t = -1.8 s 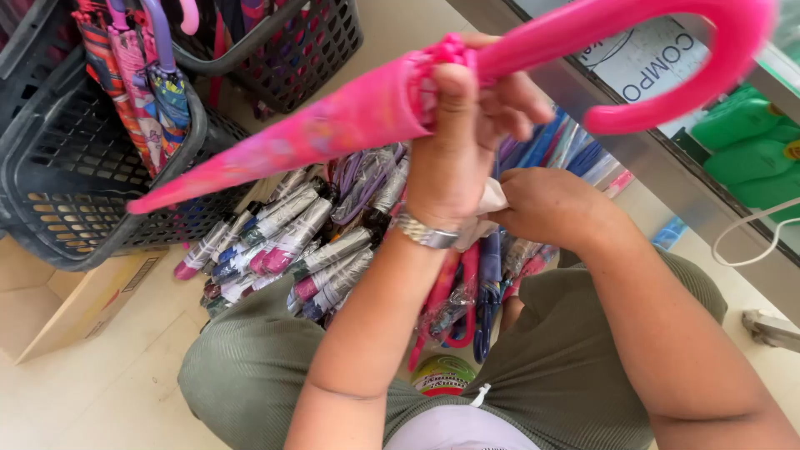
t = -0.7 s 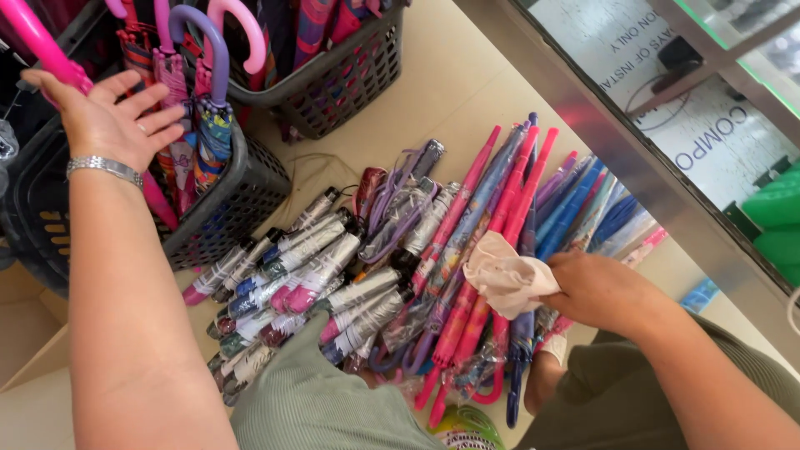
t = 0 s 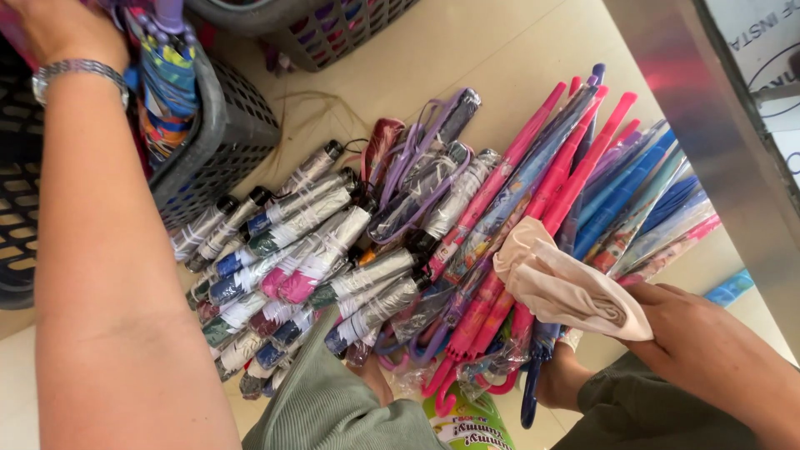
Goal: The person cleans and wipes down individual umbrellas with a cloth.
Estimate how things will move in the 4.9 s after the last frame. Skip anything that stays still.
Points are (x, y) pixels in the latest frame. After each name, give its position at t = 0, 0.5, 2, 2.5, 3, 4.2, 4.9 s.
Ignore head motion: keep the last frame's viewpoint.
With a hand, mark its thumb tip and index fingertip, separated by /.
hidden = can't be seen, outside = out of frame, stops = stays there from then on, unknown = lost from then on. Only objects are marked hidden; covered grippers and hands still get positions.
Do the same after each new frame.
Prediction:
cream wiping cloth: (565, 283) (567, 294) (570, 296) (571, 296) (619, 285) outside (658, 192)
blue umbrella with telescopic cover: (569, 231) (569, 231) (569, 231) (569, 231) (569, 231) (527, 292) (536, 365)
right hand: (626, 336)/(609, 314) (629, 353)/(611, 325) (626, 363)/(609, 336) (622, 356)/(604, 326) (670, 323)/(658, 286) outside (647, 218)/(674, 200)

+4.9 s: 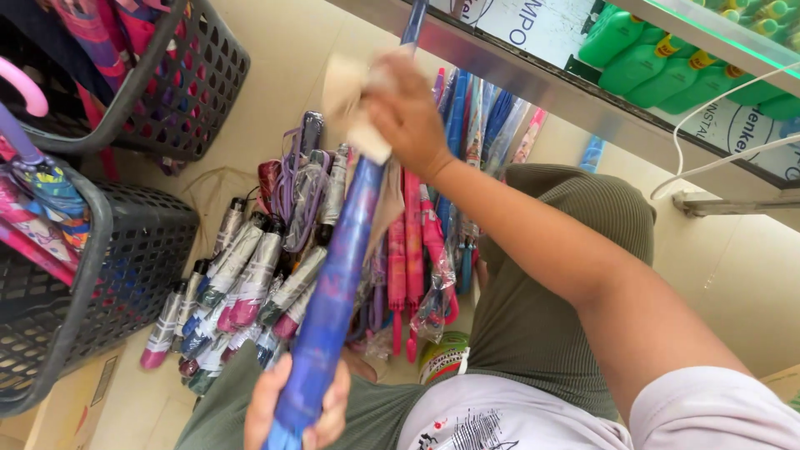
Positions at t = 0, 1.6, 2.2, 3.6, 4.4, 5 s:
cream wiping cloth: (355, 106) (309, 126) (278, 234) (300, 272) (320, 106) (313, 193)
blue umbrella with telescopic cover: (344, 262) (327, 251) (301, 182) (264, 173) (241, 205) (236, 185)
left hand: (284, 345)/(337, 341) outside/(317, 411) (290, 264)/(333, 280) (306, 319)/(329, 328) (275, 365)/(300, 363) (300, 349)/(320, 344)
right hand: (365, 125)/(369, 104) (354, 68)/(318, 87) (283, 201)/(287, 206) (274, 247)/(281, 263) (345, 134)/(327, 125) (290, 210)/(269, 179)

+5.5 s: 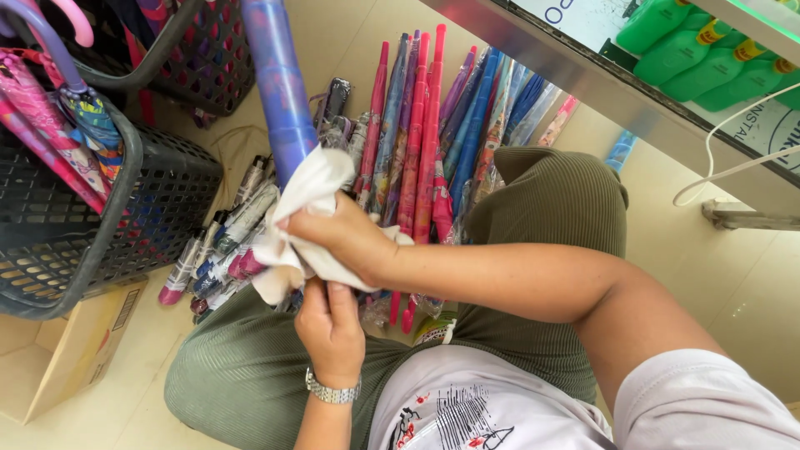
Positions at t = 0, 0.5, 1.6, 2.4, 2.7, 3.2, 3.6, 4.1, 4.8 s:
cream wiping cloth: (306, 225) (319, 211) (286, 236) (305, 245) (330, 269) (334, 278) (314, 239) (321, 268) (310, 216)
blue umbrella with telescopic cover: (282, 100) (167, 108) (117, 275) (119, 267) (120, 269) (116, 247) (118, 256) (113, 253) (114, 218)
left hand: (335, 278)/(345, 282) (235, 314)/(246, 302) (203, 240)/(193, 230) (203, 236)/(197, 230) (206, 244)/(194, 234) (204, 233)/(196, 220) (204, 224)/(204, 222) (203, 226)/(201, 226) (218, 254)/(202, 195)
right hand: (285, 223)/(280, 213) (299, 245)/(283, 219) (307, 263)/(308, 239) (311, 264)/(303, 250) (313, 249)/(318, 259) (315, 274)/(308, 280) (306, 269)/(302, 247) (311, 257)/(316, 257) (312, 238)/(306, 230)

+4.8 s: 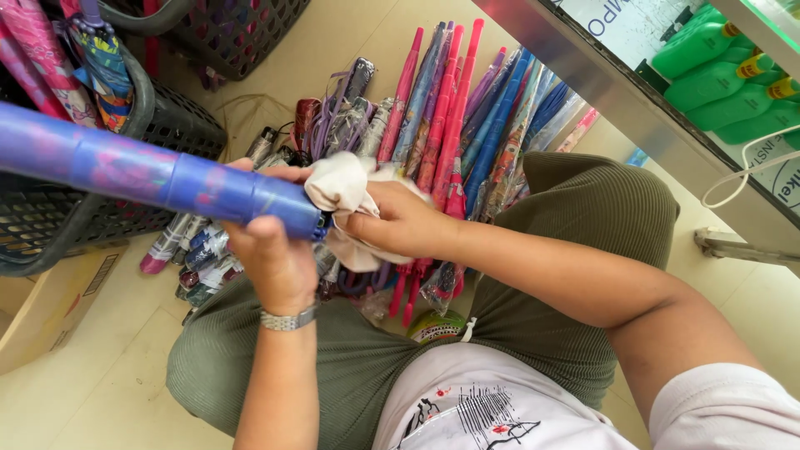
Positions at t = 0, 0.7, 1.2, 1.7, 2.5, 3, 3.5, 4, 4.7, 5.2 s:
cream wiping cloth: (348, 200) (342, 169) (414, 96) (358, 141) (344, 163) (358, 156) (404, 138) (336, 167) (357, 175) (359, 197)
blue umbrella with telescopic cover: (150, 175) (170, 243) (161, 278) (168, 287) (188, 267) (189, 251) (150, 247) (156, 301) (193, 330) (196, 305)
left hand: (268, 231)/(246, 163) (329, 221)/(309, 200) (282, 248)/(264, 202) (290, 226)/(266, 189) (312, 223)/(291, 182) (323, 233)/(298, 178) (240, 216)/(238, 181) (244, 231)/(247, 206) (315, 286)/(297, 240) (348, 279)/(320, 239)
right hand: (348, 224)/(340, 214) (346, 223)/(336, 209) (476, 46)/(447, 22) (351, 212)/(341, 180) (349, 220)/(334, 194) (361, 196)/(336, 173) (409, 115)/(419, 113) (320, 247)/(303, 189) (349, 146)/(345, 166) (347, 153)/(338, 172)

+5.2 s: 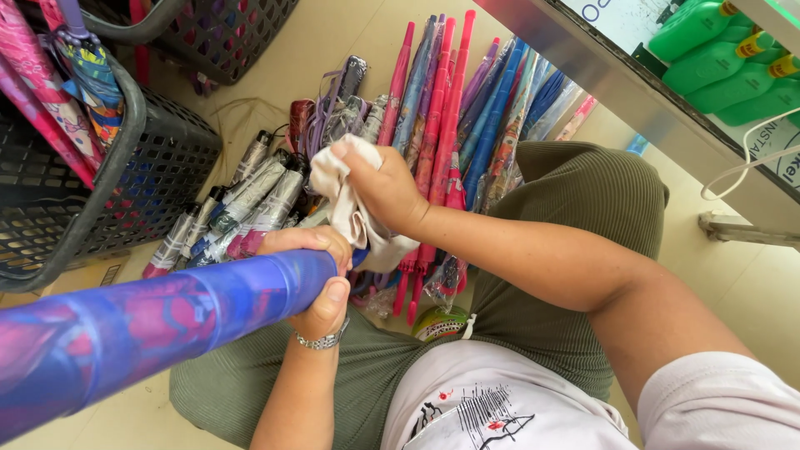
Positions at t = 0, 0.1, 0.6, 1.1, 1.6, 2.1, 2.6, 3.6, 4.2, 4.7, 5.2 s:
cream wiping cloth: (350, 198) (351, 202) (357, 214) (318, 142) (334, 203) (346, 225) (355, 228) (309, 240) (384, 106) (393, 106) (331, 167)
blue umbrella with telescopic cover: (188, 315) (189, 309) (166, 320) (114, 299) (110, 269) (125, 229) (143, 226) (97, 334) (227, 246) (278, 253) (263, 274)
left hand: (342, 281)/(311, 241) (332, 283)/(303, 242) (306, 279)/(281, 238) (245, 277)/(230, 233) (243, 277)/(240, 232) (268, 263)/(273, 226) (291, 272)/(291, 229) (180, 289)/(191, 257) (369, 267)/(345, 252) (356, 210)/(317, 184) (350, 198)/(342, 186)
right hand: (335, 153)/(327, 174) (349, 136)/(337, 156) (374, 144)/(341, 169) (340, 202)/(320, 158) (332, 226)/(322, 202) (329, 237)/(330, 220) (343, 194)/(336, 216) (330, 258)/(312, 231) (366, 122)/(373, 93) (377, 111)/(381, 98) (333, 189)/(348, 142)

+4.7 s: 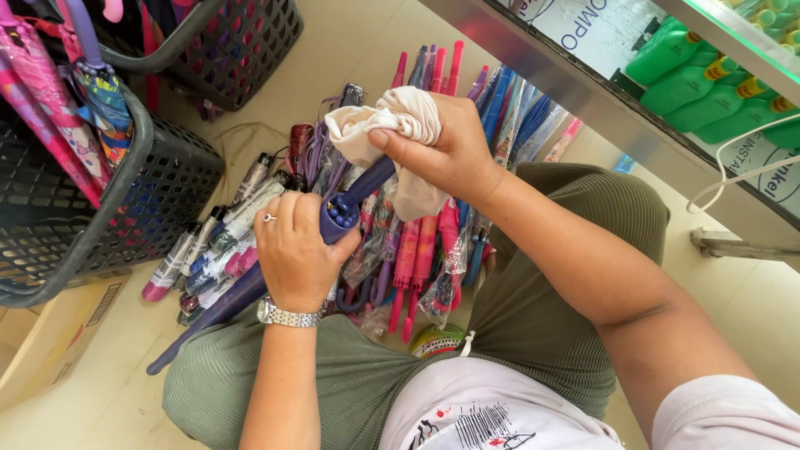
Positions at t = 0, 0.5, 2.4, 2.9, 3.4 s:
cream wiping cloth: (388, 131) (332, 186) (455, 59) (452, 55) (479, 40)
blue umbrella with telescopic cover: (281, 265) (266, 287) hidden hidden hidden
left hand: (355, 226)/(319, 201) (350, 215)/(342, 204) unknown
right hand: (373, 135)/(377, 124) (334, 206)/(348, 163) outside/(466, 0) outside/(466, 1) outside

